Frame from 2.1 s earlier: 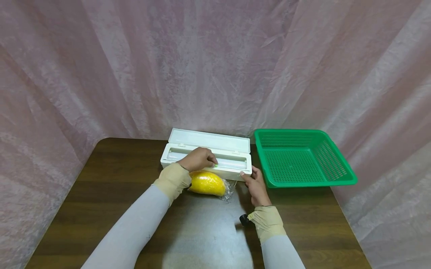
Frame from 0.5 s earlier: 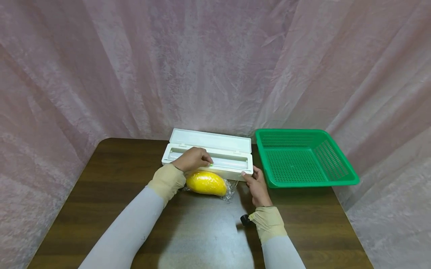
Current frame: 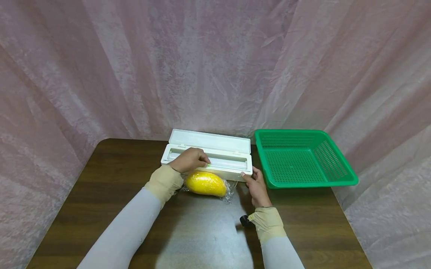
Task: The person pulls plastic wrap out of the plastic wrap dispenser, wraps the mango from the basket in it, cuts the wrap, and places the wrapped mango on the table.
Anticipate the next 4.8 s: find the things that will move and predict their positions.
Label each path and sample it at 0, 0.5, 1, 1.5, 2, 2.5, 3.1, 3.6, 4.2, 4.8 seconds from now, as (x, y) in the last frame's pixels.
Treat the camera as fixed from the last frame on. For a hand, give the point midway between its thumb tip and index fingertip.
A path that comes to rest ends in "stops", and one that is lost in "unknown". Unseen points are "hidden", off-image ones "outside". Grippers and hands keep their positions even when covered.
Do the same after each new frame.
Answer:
small green slide cutter of the dispenser: (208, 165) (205, 165) (202, 164) (201, 164) (198, 164) (194, 164) (192, 163) (189, 163) (186, 162) (183, 163)
left hand: (206, 164) (204, 164) (200, 163) (199, 163) (196, 162) (193, 162) (190, 162) (187, 162) (185, 163) (182, 163)

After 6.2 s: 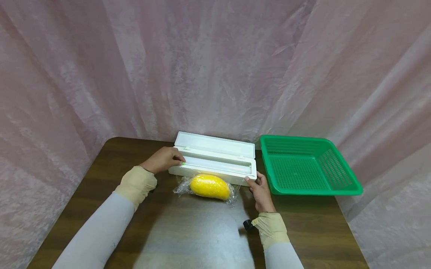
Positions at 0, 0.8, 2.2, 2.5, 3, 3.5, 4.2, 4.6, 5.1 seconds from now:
small green slide cutter of the dispenser: (183, 163) (178, 163) (176, 163) (175, 163) (172, 161) stops
left hand: (182, 163) (177, 162) (175, 162) (175, 162) (171, 161) (172, 161) (172, 157) (191, 175) (205, 189)

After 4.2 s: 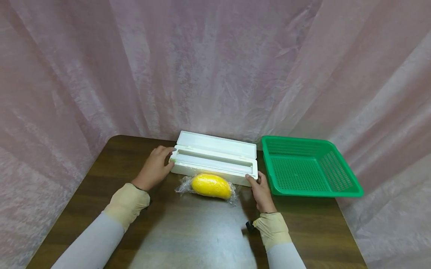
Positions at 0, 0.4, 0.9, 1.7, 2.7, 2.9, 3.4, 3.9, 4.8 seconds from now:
left hand: (174, 155) (192, 174) (206, 188) (205, 185) (205, 186) (205, 187) (205, 190) (203, 192) (212, 189)
right hand: (250, 173) (250, 172) (253, 174) (222, 187) (220, 187) (221, 188) (221, 190) (211, 186) (210, 191)

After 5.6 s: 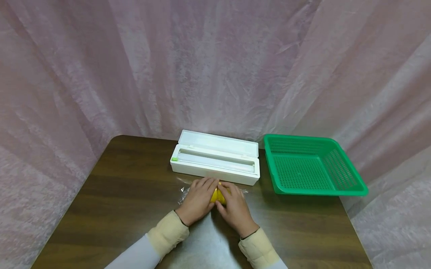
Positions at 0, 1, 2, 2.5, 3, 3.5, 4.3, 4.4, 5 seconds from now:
yellow mango in plastic wrap: (216, 194) (217, 191) (217, 185) (221, 191) (221, 194) (220, 194) (216, 199) (215, 200) (215, 203)
left hand: (215, 191) (212, 190) (212, 185) (216, 191) (216, 194) (215, 195) (215, 198) stops
right hand: (214, 193) (228, 186) (236, 181) (230, 180) (227, 182) (226, 183) (223, 187) (222, 188) (215, 191)

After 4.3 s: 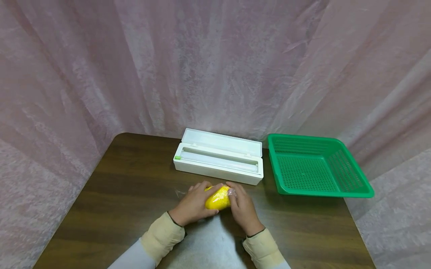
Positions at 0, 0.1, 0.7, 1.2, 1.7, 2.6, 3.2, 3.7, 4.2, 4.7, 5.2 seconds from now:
yellow mango in plastic wrap: (218, 198) (218, 199) (218, 202) (215, 201) (211, 200) (211, 199) (213, 197) (215, 193) (212, 195) (209, 198) (209, 201)
left hand: (218, 198) (218, 198) (218, 199) (216, 199) (202, 198) (192, 198) (184, 190) (190, 191) (203, 194) (206, 195) (206, 195)
right hand: (225, 186) (224, 187) (218, 190) (216, 188) (213, 188) (212, 189) (215, 186) (217, 180) (215, 183) (211, 185) (210, 189)

